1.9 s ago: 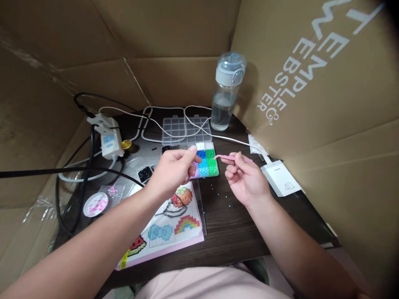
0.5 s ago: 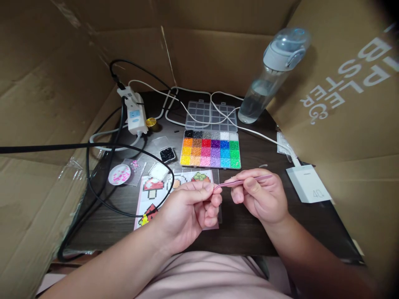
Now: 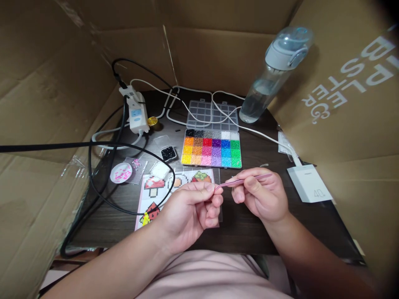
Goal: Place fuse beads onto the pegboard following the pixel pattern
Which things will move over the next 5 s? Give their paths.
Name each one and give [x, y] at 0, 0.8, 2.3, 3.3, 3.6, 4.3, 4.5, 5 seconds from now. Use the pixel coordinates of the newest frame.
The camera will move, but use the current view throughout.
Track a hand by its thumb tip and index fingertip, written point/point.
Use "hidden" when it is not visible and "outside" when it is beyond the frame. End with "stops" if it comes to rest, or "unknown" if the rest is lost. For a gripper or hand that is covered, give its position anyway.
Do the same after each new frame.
pink tweezers: [245, 180] [244, 182] [214, 198] [212, 189] stops
left hand: [218, 189]/[221, 194] [219, 191]/[221, 195] [192, 232]/[200, 232] [186, 211]/[191, 214] [186, 209]/[192, 203] [196, 199]/[198, 179] stops
right hand: [247, 179]/[241, 179] [246, 181]/[239, 181] [209, 198]/[198, 190] [208, 192]/[200, 182] stops

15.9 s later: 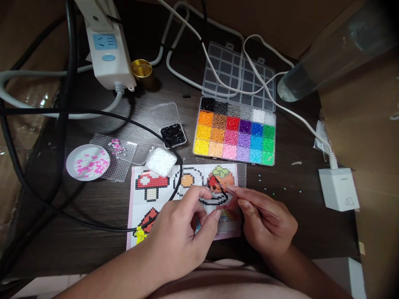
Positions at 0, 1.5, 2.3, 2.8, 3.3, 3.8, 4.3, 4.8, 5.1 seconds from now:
left hand: [213, 213]/[213, 204] [219, 207]/[219, 179] [214, 209]/[214, 199] [211, 210]/[209, 212] [212, 209]/[210, 211] [212, 210]/[210, 212] stops

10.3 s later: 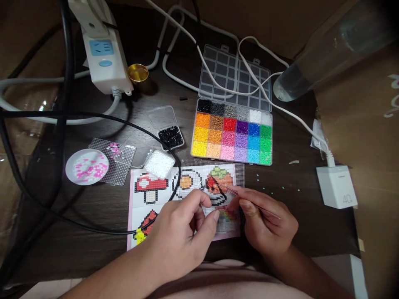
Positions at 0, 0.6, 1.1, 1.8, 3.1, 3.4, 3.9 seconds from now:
pink tweezers: [252, 203] [279, 189] [339, 203] [266, 189] [247, 195] stops
left hand: [212, 213]/[210, 216] [222, 237]/[205, 259] [231, 267]/[216, 283] [245, 271]/[233, 278] [251, 268]/[239, 271] [248, 266]/[233, 272] [248, 265]/[234, 271]
right hand: [242, 201]/[238, 191] [292, 180]/[271, 179] [377, 182]/[343, 201] [265, 181]/[241, 182] [232, 193]/[225, 191] [232, 192]/[226, 190] [233, 191]/[227, 187]

